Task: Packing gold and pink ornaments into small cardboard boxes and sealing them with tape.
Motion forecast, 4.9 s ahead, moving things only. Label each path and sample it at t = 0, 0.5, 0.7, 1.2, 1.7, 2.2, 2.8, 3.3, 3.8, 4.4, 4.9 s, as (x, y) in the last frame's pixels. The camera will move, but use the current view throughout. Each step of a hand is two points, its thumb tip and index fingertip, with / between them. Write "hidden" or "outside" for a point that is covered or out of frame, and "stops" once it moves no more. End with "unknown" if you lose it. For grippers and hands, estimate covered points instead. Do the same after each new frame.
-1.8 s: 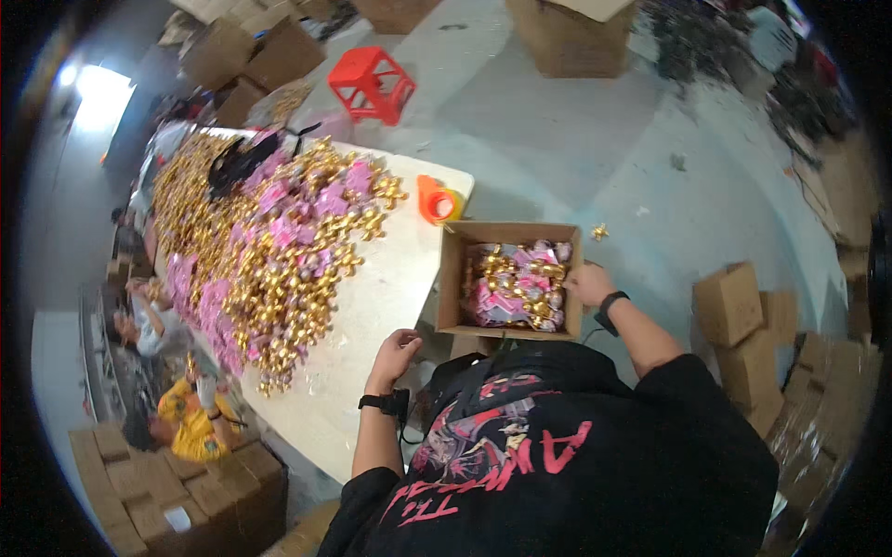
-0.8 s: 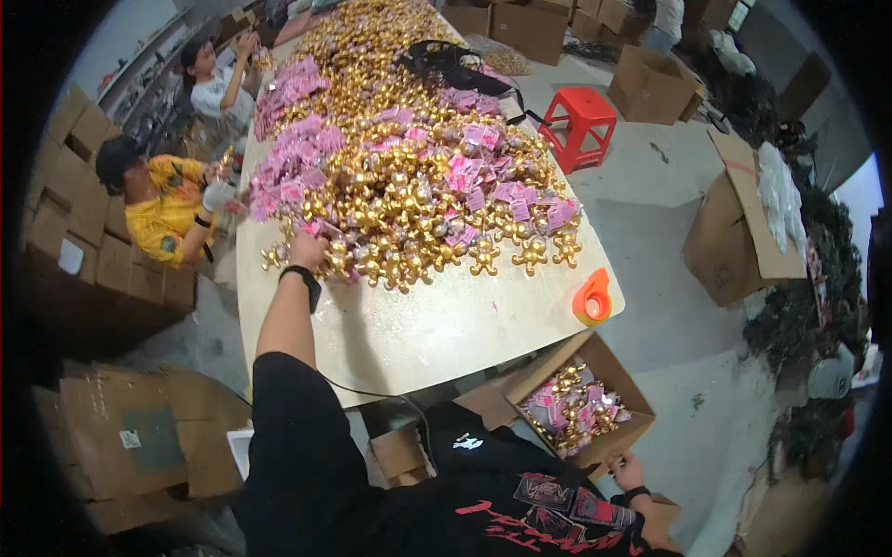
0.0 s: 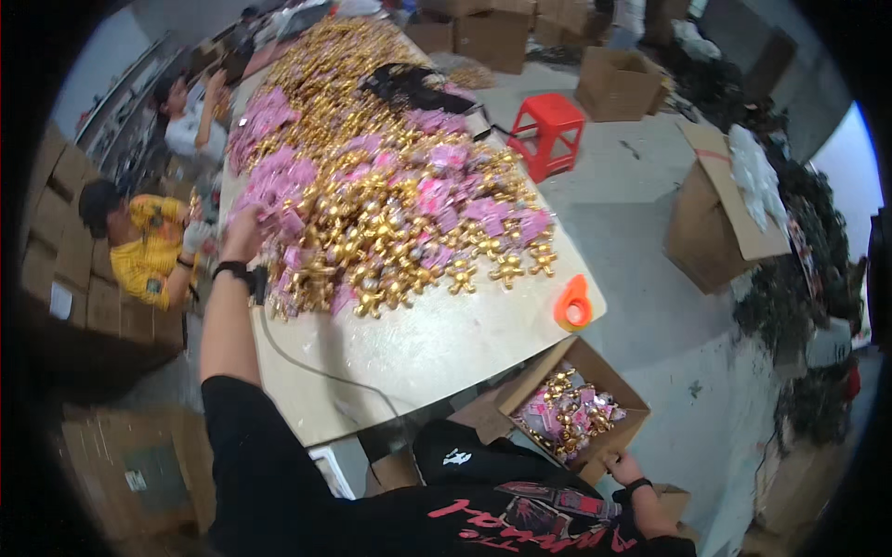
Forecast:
large bunch of gold ornaments with pink tags: (283, 251) (276, 184) (266, 172) (365, 166) (719, 413) (661, 441) (643, 424) (566, 397) (598, 397) (613, 418) (579, 414)
small bunch of gold ornaments with pink tags: hidden hidden hidden hidden hidden (549, 393) (423, 280) (454, 312) (469, 331) stops
left hand: (260, 203)/(265, 209) (163, 94)/(178, 94) (140, 25)/(162, 20) unknown
right hand: (604, 459)/(612, 451) (592, 447)/(597, 444) (596, 443)/(597, 442) (591, 433)/(603, 420) (597, 376)/(577, 329) (707, 396)/(700, 382) (668, 380)/(658, 378) (586, 389)/(590, 381) (618, 385)/(619, 373) (625, 407)/(625, 379) (589, 420)/(607, 405)

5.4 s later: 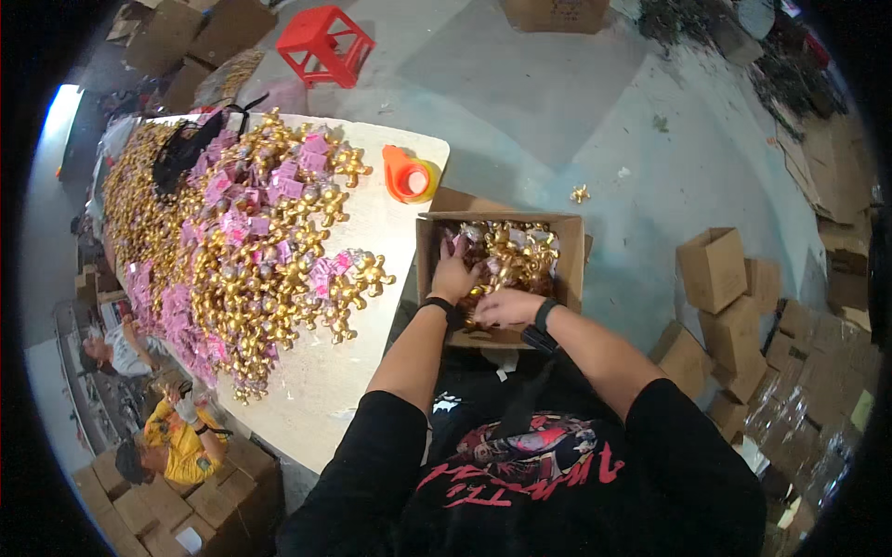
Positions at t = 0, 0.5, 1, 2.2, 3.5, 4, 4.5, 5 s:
small cardboard box: (500, 276) (500, 276) (500, 276) (500, 276) (496, 271) (505, 267) (507, 264) (502, 256)
left hand: (478, 267)/(461, 233) (505, 316)/(488, 258) (481, 315)/(464, 258) (481, 288)/(453, 258) (504, 303)/(453, 266) (500, 357)/(496, 330) (502, 290)/(449, 237) (508, 286)/(457, 238)
right hand: (480, 315)/(488, 309) (524, 292)/(534, 257) (514, 332)/(538, 281) (517, 311)/(521, 301) (505, 264)/(523, 278) (507, 261)/(521, 276) (538, 301)/(553, 299) (510, 183)/(527, 169)

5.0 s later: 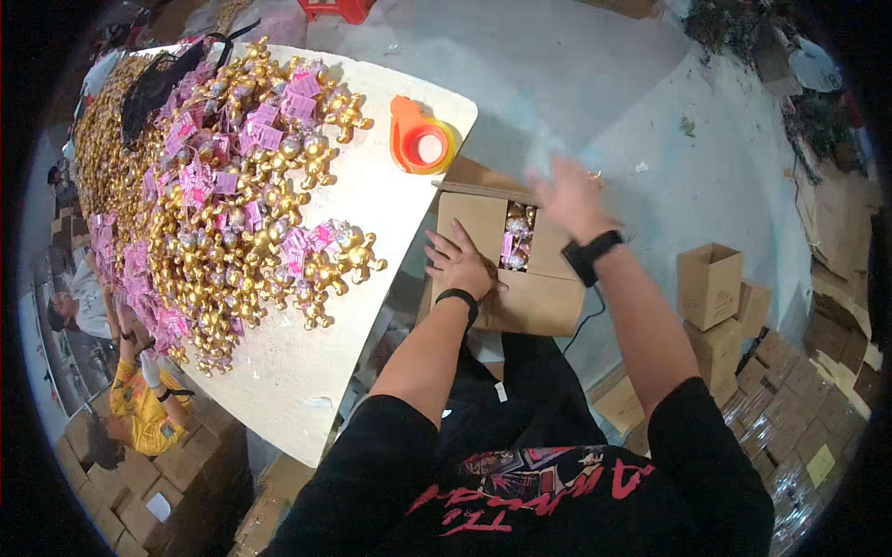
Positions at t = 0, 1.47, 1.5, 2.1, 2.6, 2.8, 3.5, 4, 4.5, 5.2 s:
small cardboard box: (510, 262) (510, 299) (511, 300) (508, 296) (510, 293) (518, 291) (515, 292) (515, 292) (519, 293) (510, 296)
orange tape dispenser: (421, 139) (421, 139) (421, 139) (421, 139) (431, 192) (514, 304) (525, 320) (486, 318) (483, 318) (605, 265)
left hand: (503, 285)/(450, 223) (492, 321)/(476, 248) (493, 323)/(478, 248) (510, 300)/(485, 257) (471, 296)/(434, 283) (467, 297)/(440, 283) (491, 312)/(507, 314) (424, 306)/(431, 305) (454, 300)/(457, 295) (444, 301)/(447, 307)
right hand: (532, 174)/(552, 159) (535, 315)/(525, 245) (536, 315)/(525, 245) (431, 231)/(434, 194) (440, 208)/(451, 208) (516, 299)/(534, 299) (526, 326)/(532, 310) (477, 326)/(512, 308) (477, 322)/(515, 310) (601, 263)/(614, 256)

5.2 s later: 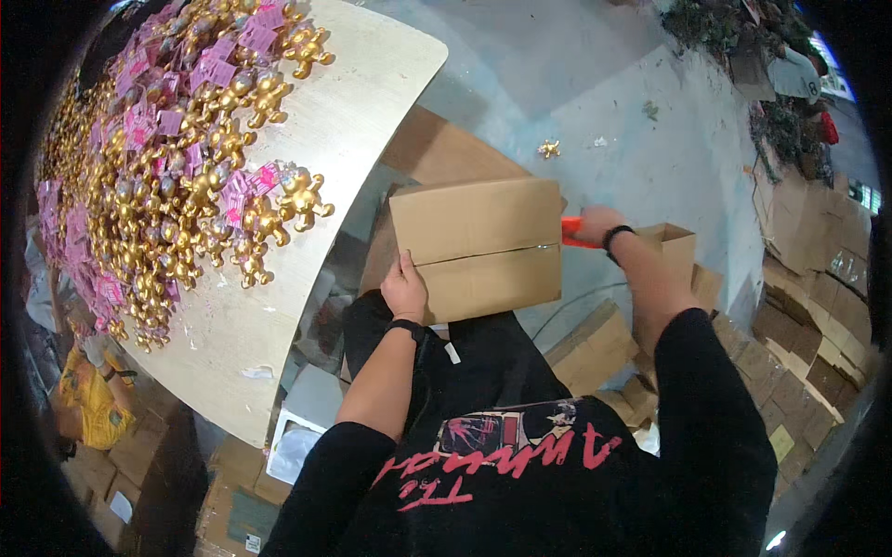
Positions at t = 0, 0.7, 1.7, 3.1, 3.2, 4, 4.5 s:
small cardboard box: (478, 251) (458, 219) (467, 219) (460, 220) (460, 218) (532, 218) (497, 202)
orange tape dispenser: (577, 231) (468, 325) (528, 327) (539, 292) (554, 281) (498, 326) (496, 317)
left hand: (406, 251)/(408, 260) (509, 185)/(467, 142) (436, 306)/(442, 303) (417, 262)/(427, 265) (404, 252)/(426, 256) (478, 159)/(470, 147) (419, 283)/(432, 300)
right hand: (574, 228)/(587, 223) (454, 327)/(455, 316) (527, 332)/(532, 318) (529, 289)/(537, 289) (542, 275)/(551, 276) (467, 309)/(474, 310) (471, 320)/(482, 313)

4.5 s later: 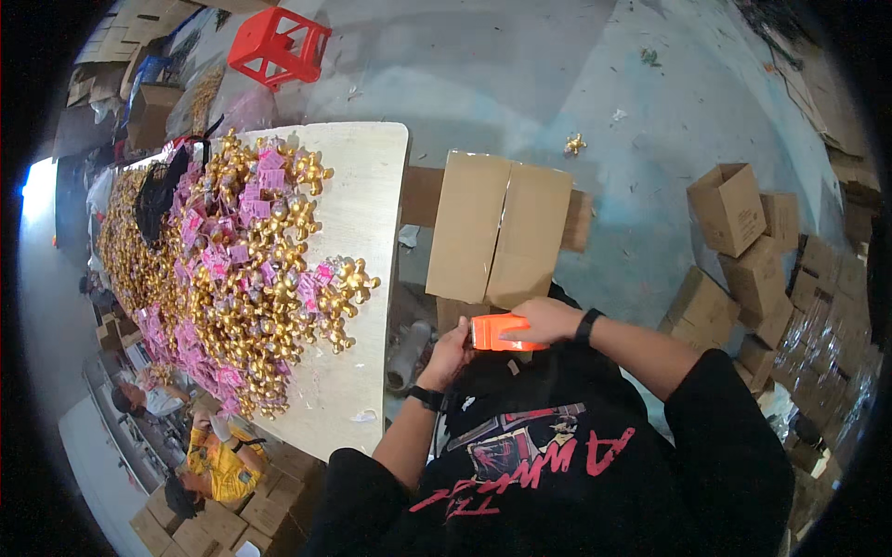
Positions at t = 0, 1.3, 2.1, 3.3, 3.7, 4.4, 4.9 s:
small cardboard box: (499, 231) (467, 240) (462, 258) (502, 278) (481, 302) (600, 316) hidden
orange tape dispenser: (505, 333) (516, 338) (419, 164) (353, 157) stops
left hand: (464, 318)/(482, 329) (423, 265)/(407, 269) (412, 314)/(414, 316) (463, 323)/(463, 320) (449, 328)/(448, 330) (544, 321)/(529, 328) (698, 495)/(699, 490)
right hand: (504, 339)/(523, 329) (517, 320)/(521, 317) (434, 188)/(432, 167) (547, 231)/(550, 230) (529, 278)/(532, 279) (640, 308)/(656, 306) (787, 368)/(777, 352)

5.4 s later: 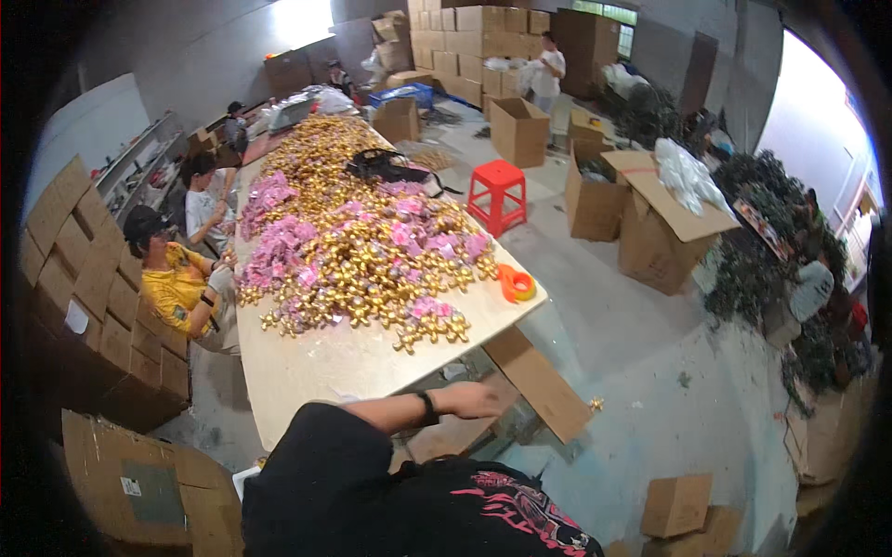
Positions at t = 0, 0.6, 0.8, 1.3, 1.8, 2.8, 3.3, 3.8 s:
left hand: (497, 419)/(486, 408) (411, 453)/(409, 459) (396, 448)/(398, 457) (395, 454)/(401, 462) (369, 459)/(371, 464) (374, 447)/(366, 451) (404, 455)/(402, 452) (367, 270)/(346, 266)
right hand: (661, 498)/(653, 498) (609, 450)/(607, 454) (587, 442)/(586, 446) (611, 467)/(607, 472) (589, 471)/(586, 475) (559, 486)/(564, 484) (552, 415)/(557, 417) (531, 216)/(538, 221)

